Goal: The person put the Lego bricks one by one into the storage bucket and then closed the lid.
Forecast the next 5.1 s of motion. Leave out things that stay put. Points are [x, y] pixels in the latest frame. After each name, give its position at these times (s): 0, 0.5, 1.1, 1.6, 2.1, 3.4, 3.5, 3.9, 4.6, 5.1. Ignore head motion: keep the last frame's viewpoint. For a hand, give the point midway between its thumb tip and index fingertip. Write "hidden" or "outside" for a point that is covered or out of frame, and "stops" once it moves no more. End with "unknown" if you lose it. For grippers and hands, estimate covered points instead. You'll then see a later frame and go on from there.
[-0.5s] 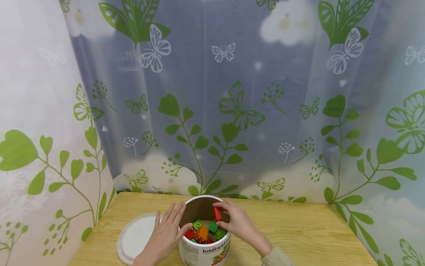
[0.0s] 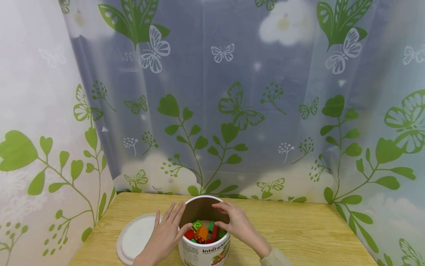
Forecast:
round white bucket lid: [141, 237] [141, 237] [141, 237] [141, 237] [141, 237] [138, 247] [137, 245] [131, 245] [138, 224] [168, 206]
left hand: [190, 209] [190, 208] [178, 203] [146, 213] [123, 229] [121, 239] [119, 236] [118, 226] [123, 206] [149, 192]
right hand: [213, 210] [213, 205] [197, 210] [171, 224] [159, 247] unknown

